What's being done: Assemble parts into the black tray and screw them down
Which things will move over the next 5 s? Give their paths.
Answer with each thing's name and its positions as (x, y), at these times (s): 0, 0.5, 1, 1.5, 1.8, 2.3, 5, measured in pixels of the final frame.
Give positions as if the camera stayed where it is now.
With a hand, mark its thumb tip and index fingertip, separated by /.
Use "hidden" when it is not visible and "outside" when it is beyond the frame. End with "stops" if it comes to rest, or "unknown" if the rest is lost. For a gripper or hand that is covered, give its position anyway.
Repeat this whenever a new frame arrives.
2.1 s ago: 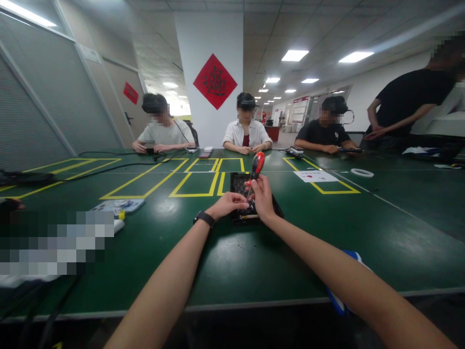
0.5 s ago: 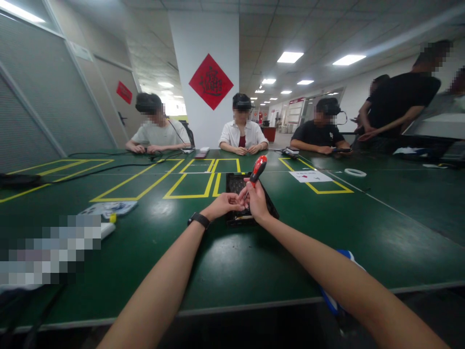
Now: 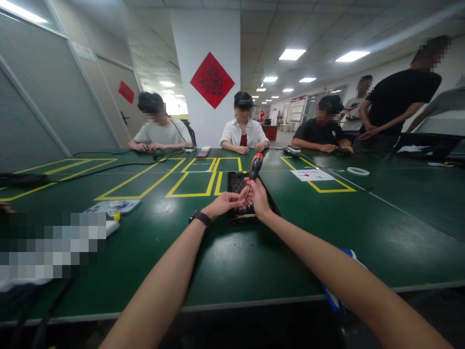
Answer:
red and black screwdriver: (254, 174) (257, 173) (258, 174) (258, 173) (256, 173) (255, 173) (268, 181)
left hand: (244, 205)/(246, 205) (245, 206)/(244, 206) (245, 205)/(243, 203) (245, 204)/(243, 201) (244, 203)/(243, 205) (245, 206)/(243, 203) (234, 195)/(235, 191)
right hand: (252, 180)/(246, 180) (253, 180)/(248, 179) (253, 179)/(249, 178) (252, 179)/(248, 178) (253, 180)/(249, 178) (252, 180)/(248, 179) (262, 180)/(259, 186)

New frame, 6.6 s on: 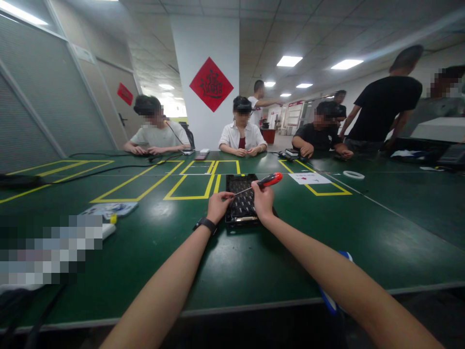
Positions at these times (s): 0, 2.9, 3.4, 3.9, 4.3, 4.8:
red and black screwdriver: (264, 183) hidden hidden hidden (278, 177) (272, 181)
left hand: (233, 198)/(235, 195) (246, 195)/(250, 211) (245, 195)/(249, 212) (237, 194)/(237, 197) (227, 199)/(228, 194) (228, 194)/(229, 194)

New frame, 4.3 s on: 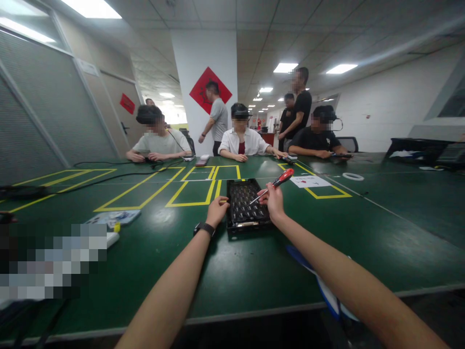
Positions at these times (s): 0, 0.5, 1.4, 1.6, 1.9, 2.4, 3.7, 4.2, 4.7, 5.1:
red and black screwdriver: (277, 182) (271, 186) (264, 180) (262, 180) (262, 179) (258, 179) (262, 179) stops
left hand: (228, 205)/(228, 200) (229, 200)/(229, 200) (252, 211)/(249, 210) (252, 212)/(249, 212) (253, 212)/(251, 212) (253, 214)/(250, 214) (251, 212)/(252, 213) (252, 213)/(248, 213) stops
right hand: (268, 183)/(268, 187) (264, 186)/(263, 190) (259, 189)/(255, 187) stops

